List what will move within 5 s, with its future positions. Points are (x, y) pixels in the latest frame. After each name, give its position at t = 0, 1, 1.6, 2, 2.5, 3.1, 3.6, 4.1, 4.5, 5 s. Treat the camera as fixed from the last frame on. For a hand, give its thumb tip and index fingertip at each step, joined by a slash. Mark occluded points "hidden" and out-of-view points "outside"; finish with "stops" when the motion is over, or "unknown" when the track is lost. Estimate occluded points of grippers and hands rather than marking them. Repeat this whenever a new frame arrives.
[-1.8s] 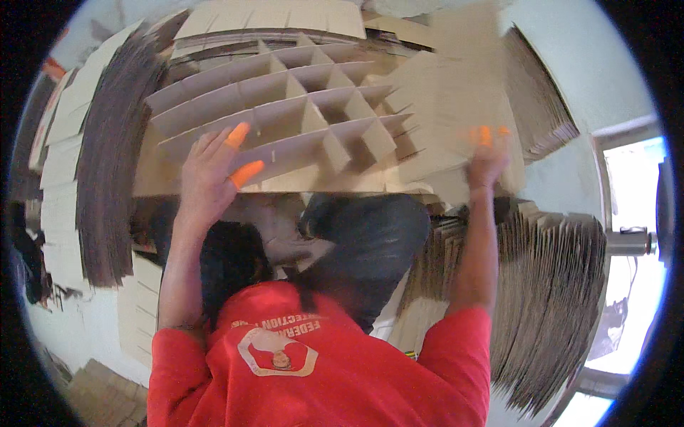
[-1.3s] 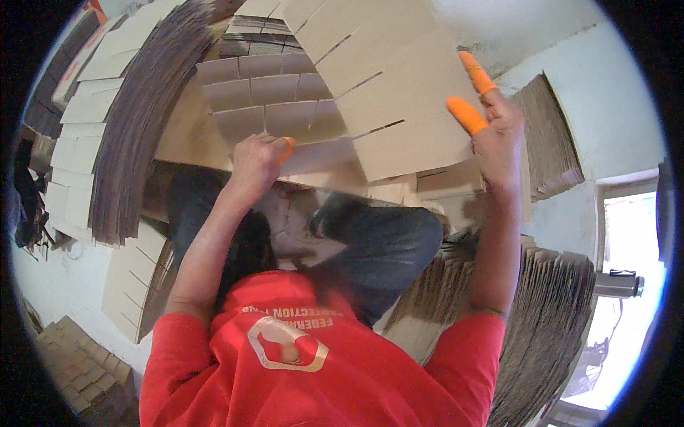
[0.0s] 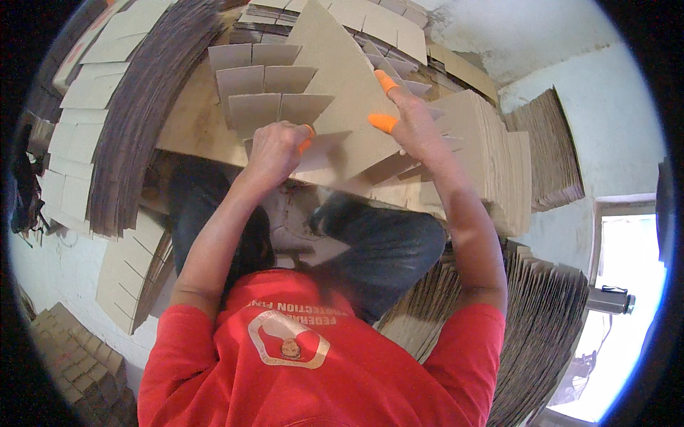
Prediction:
cardboard partition grid: (310, 112) (343, 110) (356, 108) (350, 114) (278, 120) (270, 128) (280, 129) (326, 119) (326, 113) (325, 106)
short slotted cardboard sheet: (344, 96) (339, 118) hidden hidden hidden hidden hidden hidden hidden hidden
short slotted cardboard sheet: (454, 139) (454, 139) (458, 148) (496, 116) (353, 90) (330, 91) (311, 97) (292, 103) (288, 110) hidden
left hand: (304, 142)/(304, 134) (309, 149)/(310, 140) (348, 170)/(372, 132) (278, 153)/(274, 116) (268, 165)/(271, 151) (273, 161)/(272, 154) (279, 162)/(279, 154) (277, 158)/(276, 152) (278, 162)/(278, 154) (302, 176)/(299, 107)
right hand: (374, 115)/(375, 72) (362, 157)/(348, 115) (472, 172)/(486, 167) (496, 163)/(512, 161) (421, 112)/(445, 60) (386, 111)/(399, 61) (362, 112)/(364, 62) (335, 143)/(329, 93) (326, 163)/(322, 144) (373, 65)/(387, 54)

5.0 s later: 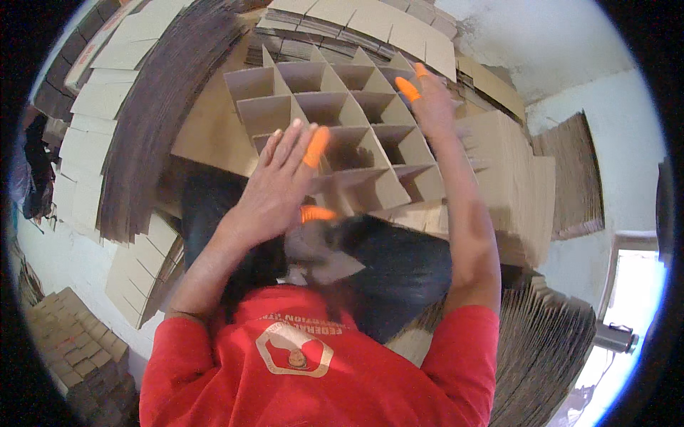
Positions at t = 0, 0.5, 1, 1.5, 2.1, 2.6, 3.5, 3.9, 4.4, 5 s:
cardboard partition grid: (347, 130) (345, 124) (346, 122) (346, 125) (98, 110) (83, 118) (83, 118) hidden hidden hidden
short slotted cardboard sheet: (483, 165) (483, 165) (483, 165) (483, 165) (478, 173) (480, 174) (504, 181) (587, 142) (527, 125) (480, 121)
left hand: (319, 201)/(318, 129) (300, 173)/(305, 86) (307, 104)/(325, 86) (315, 113)/(320, 106) (127, 87)/(124, 71) (132, 97)/(113, 72) (55, 199)/(50, 190) (45, 190)/(36, 159) (383, 55)/(389, 29) (395, 42)/(398, 37)
right hand: (401, 82)/(417, 71) (429, 76)/(440, 69) (384, 136)/(399, 119) (404, 153)/(413, 139) (504, 193)/(525, 182) (503, 202)/(514, 195) (515, 192)/(523, 194) (547, 202)/(545, 200) (505, 163)/(518, 166) (463, 152)/(467, 149)

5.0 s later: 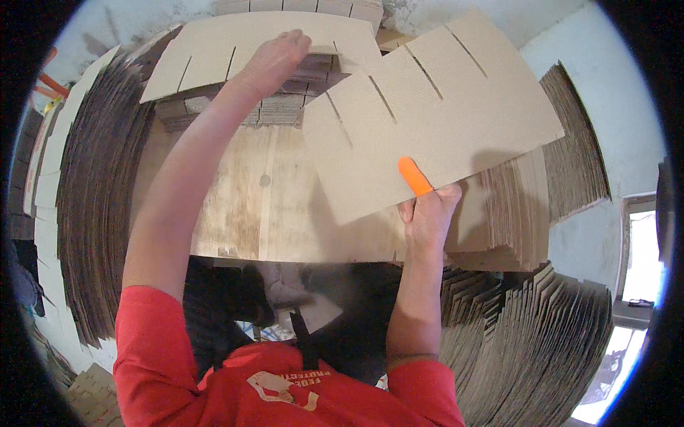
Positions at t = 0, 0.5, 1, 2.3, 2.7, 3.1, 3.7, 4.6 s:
short slotted cardboard sheet: (430, 117) (448, 106) (445, 106) (419, 102) (421, 101) (434, 101) (419, 99) (401, 106)
long slotted cardboard sheet: (262, 48) (238, 74) (235, 84) (282, 183) (282, 185) (282, 188) (236, 236) hidden
long slotted cardboard sheet: hidden hidden (220, 24) (261, 47) (259, 50) (253, 76) (258, 143) (288, 186)
long slotted cardboard sheet: hidden hidden hidden hidden hidden hidden (271, 40) (253, 53)
left hand: (296, 57)/(299, 48) (287, 90)/(298, 71) (278, 106)/(286, 87) (294, 69)/(296, 55) (299, 62)/(314, 42) (297, 88)/(312, 65) (317, 180)/(332, 155) (297, 61)/(301, 51)
right hand: (410, 171)/(414, 166) (403, 164)/(409, 161) (417, 169)/(411, 164) (368, 172)/(373, 183) (371, 168)/(383, 194) (375, 168)/(382, 166) (391, 173)/(389, 181) (383, 191)/(376, 184)

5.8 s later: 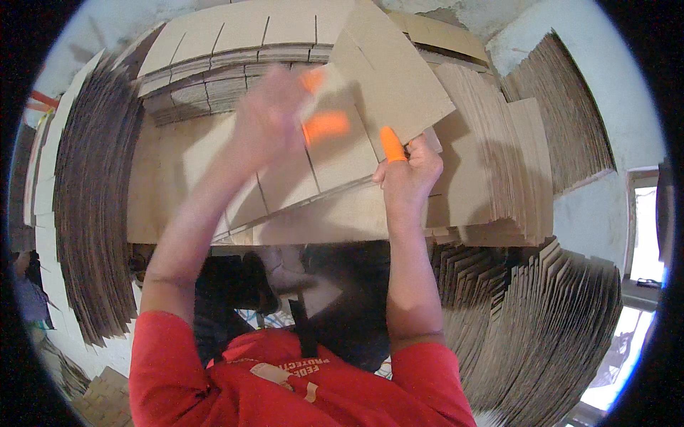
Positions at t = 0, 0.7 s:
long slotted cardboard sheet: (246, 29) (231, 36)
left hand: (329, 124)/(319, 77) (272, 33)/(283, 19)
right hand: (387, 141)/(389, 146) (382, 153)/(387, 163)

